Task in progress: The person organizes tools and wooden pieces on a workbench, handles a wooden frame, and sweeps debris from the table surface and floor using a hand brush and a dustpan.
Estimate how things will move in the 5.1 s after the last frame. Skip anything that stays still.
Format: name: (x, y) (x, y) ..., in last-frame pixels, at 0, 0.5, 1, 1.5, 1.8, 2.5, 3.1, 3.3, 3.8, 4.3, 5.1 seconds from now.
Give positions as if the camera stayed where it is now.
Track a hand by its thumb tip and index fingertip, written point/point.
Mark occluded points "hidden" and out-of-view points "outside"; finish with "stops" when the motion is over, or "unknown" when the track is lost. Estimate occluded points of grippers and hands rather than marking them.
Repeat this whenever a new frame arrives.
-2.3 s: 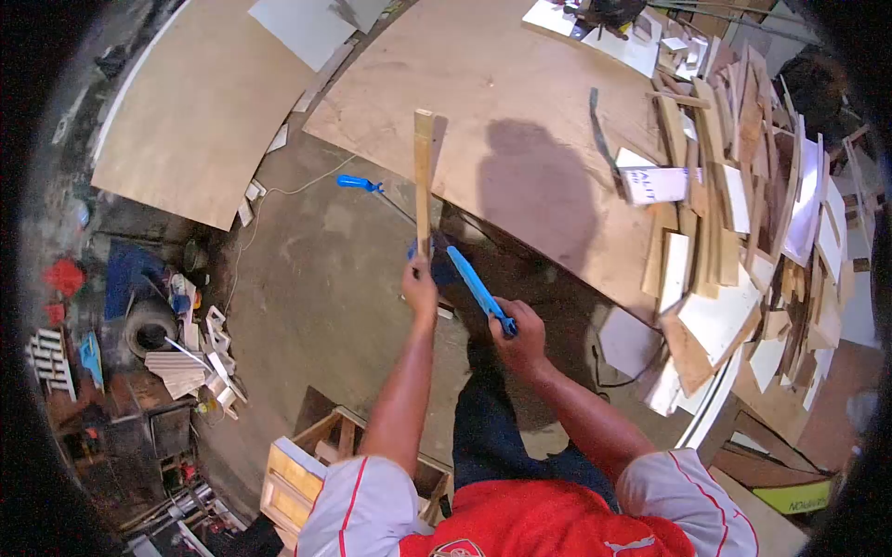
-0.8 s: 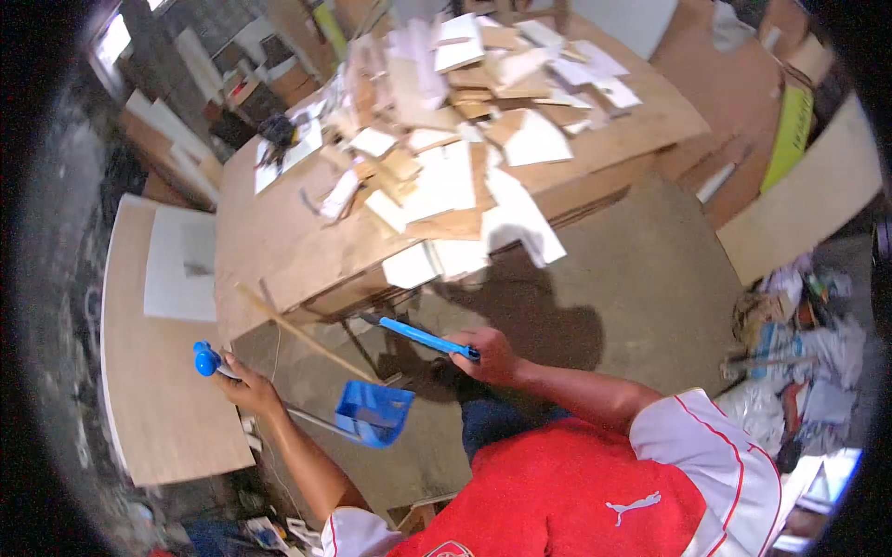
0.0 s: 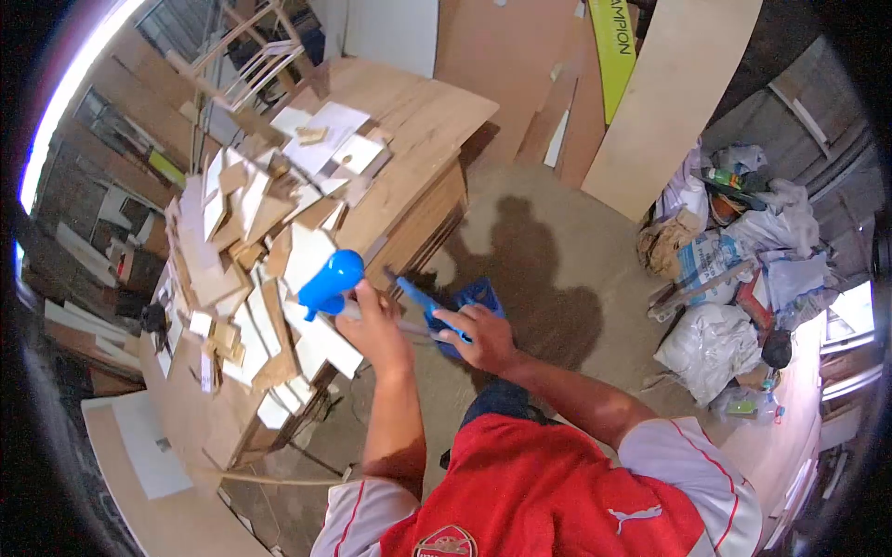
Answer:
blue hand brush with black bristles: (422, 299) (499, 136) (493, 40) (464, 18) (412, 43) (459, 117) (470, 124) (443, 80) (349, 82) (323, 114) (357, 51)
blue long-handled dustpan: (474, 304) (564, 103) (516, 100) (491, 109) (470, 118) (463, 129) (463, 128) (467, 118) (447, 128) (441, 127) (431, 76)
left hand: (360, 277)/(368, 285) (489, 84)/(480, 91) (502, 112)/(497, 117) (462, 116)/(469, 126) (460, 140)/(472, 145) (471, 142)/(486, 147) (479, 139)/(491, 146) (479, 136)/(492, 142) (466, 132)/(478, 141) (465, 123)/(478, 125) (466, 62)/(476, 66)
right hand: (447, 334)/(440, 306) (512, 167)/(511, 154) (512, 59)/(508, 53) (471, 11)/(471, 13) (430, 43)/(428, 42) (483, 113)/(468, 120) (492, 123)/(475, 127) (464, 75)/(449, 75) (345, 79)/(343, 80) (317, 101)/(319, 101) (356, 44)/(351, 45)

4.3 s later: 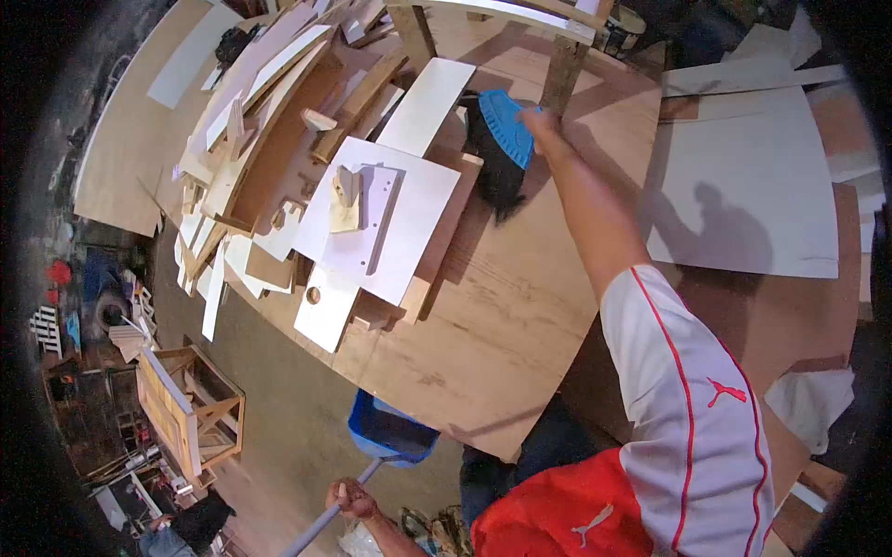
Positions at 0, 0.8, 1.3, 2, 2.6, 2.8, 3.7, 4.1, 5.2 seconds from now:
blue hand brush with black bristles: (502, 136) (593, 201) (550, 176) (528, 137) (548, 187) (540, 210) (499, 316) (469, 356) (364, 464)
blue long-handled dustpan: (392, 429) (411, 458) (541, 281) (544, 256) (493, 329) (481, 387) (399, 473) (386, 472) (348, 469)
left hand: (338, 488)/(347, 496) (305, 555)/(318, 556) (416, 369)/(421, 385) (433, 329)/(439, 352) (382, 435)/(387, 457) (366, 478)/(373, 488) (317, 536)/(325, 542) (322, 518)/(327, 526) (306, 479)/(311, 487)
right hand: (525, 114)/(528, 115) (613, 195)/(616, 175) (551, 203)/(544, 195) (548, 123)/(549, 116) (571, 213)/(558, 195) (545, 249)/(540, 238) (529, 348)/(517, 332) (484, 387)/(470, 373) (394, 485)/(381, 473)

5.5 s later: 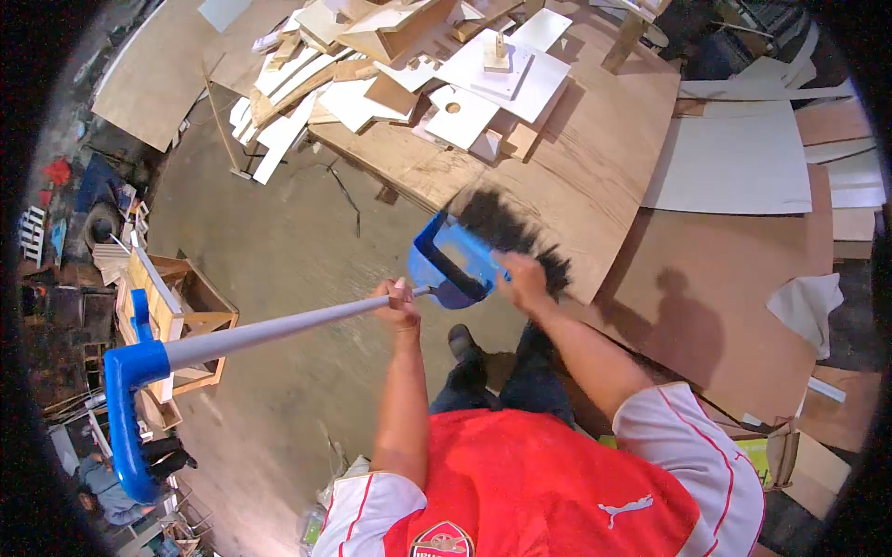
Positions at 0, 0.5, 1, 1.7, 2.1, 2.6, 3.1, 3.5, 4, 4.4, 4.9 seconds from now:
blue hand brush with black bristles: (493, 244) (466, 230) (381, 181) (311, 170) (224, 195) (197, 174) (198, 123) (206, 89) (250, 36) (293, 17) (291, 23)
blue long-handled dustpan: (449, 262) (412, 247) (342, 196) (295, 192) (216, 249) (176, 229) (160, 162) (164, 131) (177, 91) (187, 76) (185, 77)
left hand: (397, 280)/(395, 298) (358, 268)/(360, 285) (301, 211)/(303, 225) (258, 213)/(258, 229) (189, 279)/(191, 292) (150, 263)/(152, 273) (135, 190)/(134, 195) (138, 153)/(136, 161) (152, 106)/(150, 111) (160, 92)/(157, 97) (156, 97)/(153, 104)
right hand: (501, 273)/(494, 253) (476, 250)/(468, 234) (382, 193)/(376, 177) (310, 174)/(303, 160) (214, 206)/(211, 194) (186, 184)/(186, 174) (188, 116)/(193, 111) (198, 78)/(204, 77) (249, 23)/(253, 24) (294, 5)/(299, 9) (216, 40)/(224, 27)

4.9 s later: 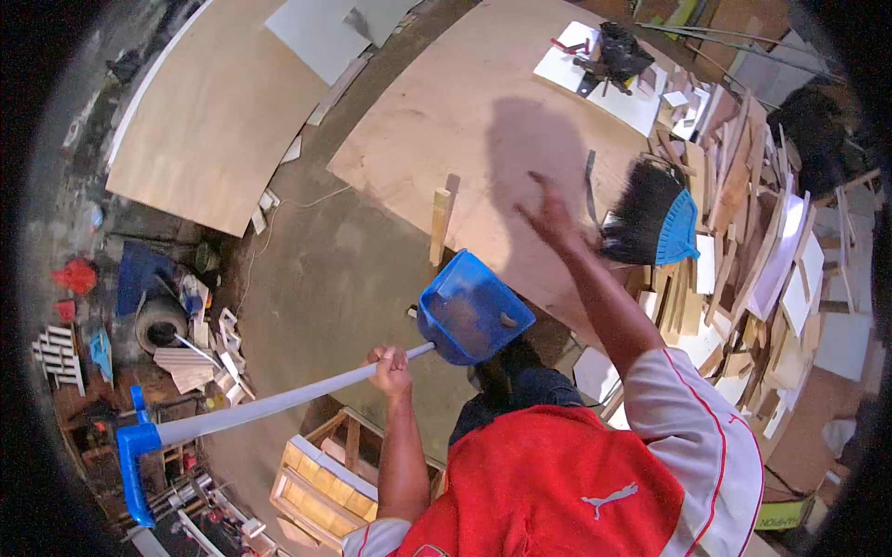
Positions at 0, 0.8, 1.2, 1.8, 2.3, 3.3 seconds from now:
blue long-handled dustpan: (471, 311) (386, 377) (382, 392) (419, 408) (414, 411) (429, 372)
T-shaped wooden stick: (438, 237) (504, 309) (494, 381) (540, 409) (523, 400) (521, 408)
left hand: (386, 352)/(383, 368) (324, 414)/(323, 424) (314, 415)/(312, 424) (340, 420)/(336, 429) (338, 407)/(332, 415) (385, 367)/(382, 375)
right hand: (518, 206)/(532, 173) (501, 335)/(494, 321) (476, 437)/(479, 434) (515, 453)/(528, 438) (498, 444)/(510, 429) (500, 452)/(514, 434)

